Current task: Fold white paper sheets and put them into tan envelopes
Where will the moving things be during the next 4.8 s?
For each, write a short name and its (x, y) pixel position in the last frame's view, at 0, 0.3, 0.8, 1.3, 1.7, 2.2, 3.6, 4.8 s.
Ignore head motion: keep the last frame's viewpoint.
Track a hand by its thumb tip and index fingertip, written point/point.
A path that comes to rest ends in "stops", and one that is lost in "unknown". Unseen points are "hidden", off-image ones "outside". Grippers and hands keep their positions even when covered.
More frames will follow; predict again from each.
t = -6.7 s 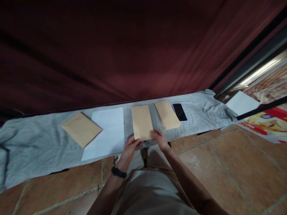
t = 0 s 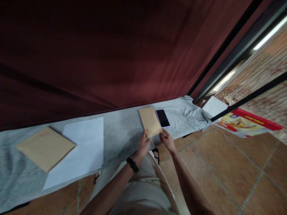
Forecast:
white paper sheet: (79, 150) (79, 150) (79, 150) (79, 150) (78, 150) (113, 144) (93, 149) (104, 148)
left hand: (150, 139)/(149, 129) (144, 145)/(143, 135) (107, 164)/(98, 154) (98, 170)/(96, 161) (94, 167)/(99, 157) (131, 160)/(136, 153) (66, 162)/(63, 167) unknown
right hand: (161, 134)/(160, 130) (162, 137)/(161, 131) (127, 151)/(125, 143) (126, 151)/(124, 143) (126, 151)/(124, 144) (132, 141)/(133, 138) (114, 145)/(116, 148) (103, 178)/(91, 173)

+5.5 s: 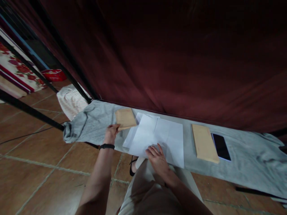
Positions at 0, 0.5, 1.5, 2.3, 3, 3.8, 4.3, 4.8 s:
white paper sheet: (159, 139) (159, 139) (160, 136) (163, 137) (169, 136) (173, 140) stops
right hand: (149, 157)/(144, 152) (141, 149)/(137, 145) (173, 146)/(176, 139) (180, 149)/(181, 142) (186, 148)/(187, 141) (179, 149)/(180, 141) stops

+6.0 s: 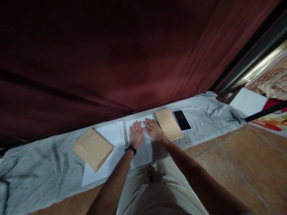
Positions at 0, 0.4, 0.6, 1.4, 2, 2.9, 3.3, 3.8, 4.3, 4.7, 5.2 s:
left hand: (142, 130)/(140, 123) (137, 128)/(134, 123) (142, 149)/(139, 139) (139, 161)/(147, 150) (140, 159)/(146, 148) (131, 141)/(128, 136) (129, 139)/(127, 134) (129, 140)/(128, 135) (149, 140)/(145, 133) (143, 144)/(138, 136) (142, 144)/(137, 136)
right hand: (146, 129)/(143, 123) (146, 128)/(144, 122) (142, 138)/(141, 130) (153, 136)/(154, 128) (145, 141)/(144, 134) (153, 143)/(152, 135) (152, 143)/(151, 135) (147, 142)/(145, 135) (149, 143)/(146, 134) (147, 142)/(148, 133) (152, 146)/(154, 135)

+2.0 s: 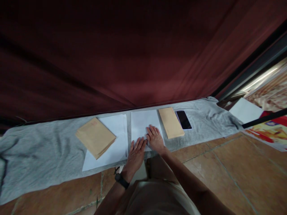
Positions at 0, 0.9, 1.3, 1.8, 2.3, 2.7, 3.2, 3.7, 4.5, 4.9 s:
left hand: (140, 151)/(147, 142) (134, 134)/(131, 129) (132, 132)/(129, 127) (131, 132)/(131, 128) (151, 134)/(147, 127) (145, 137)/(141, 129) (144, 137)/(140, 129) (144, 137)/(140, 129) (154, 157)/(152, 145) (148, 162)/(147, 150)
right hand: (147, 136)/(147, 129) (154, 138)/(154, 130) (154, 137)/(153, 130) (149, 136)/(147, 129) (150, 137)/(148, 129) (149, 137)/(150, 128) (153, 140)/(156, 131) (161, 150)/(162, 140) (150, 141)/(148, 134) (151, 141)/(149, 133)

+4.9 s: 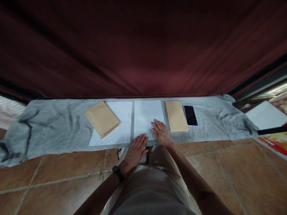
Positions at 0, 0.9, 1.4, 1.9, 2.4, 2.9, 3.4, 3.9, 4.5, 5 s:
white paper sheet: (149, 119) (149, 119) (149, 119) (149, 119) (149, 119) (149, 119) (149, 119) (149, 121) (149, 123) (150, 127)
left hand: (147, 149)/(148, 138) (154, 147)/(157, 137) (155, 148)/(157, 136) (155, 148)/(157, 137) (151, 144)/(157, 136) (151, 145)/(153, 134) (141, 139)/(149, 132) (144, 141)/(151, 134) (141, 144)/(147, 137) (137, 142)/(140, 140)
right hand: (153, 130)/(152, 123) (144, 118)/(140, 113) (138, 119)/(134, 114) (140, 110)/(137, 106) (148, 110)/(147, 105) (151, 113)/(149, 107) (156, 142)/(153, 133) (155, 141)/(151, 134) (162, 143)/(153, 140) (165, 143)/(162, 141)

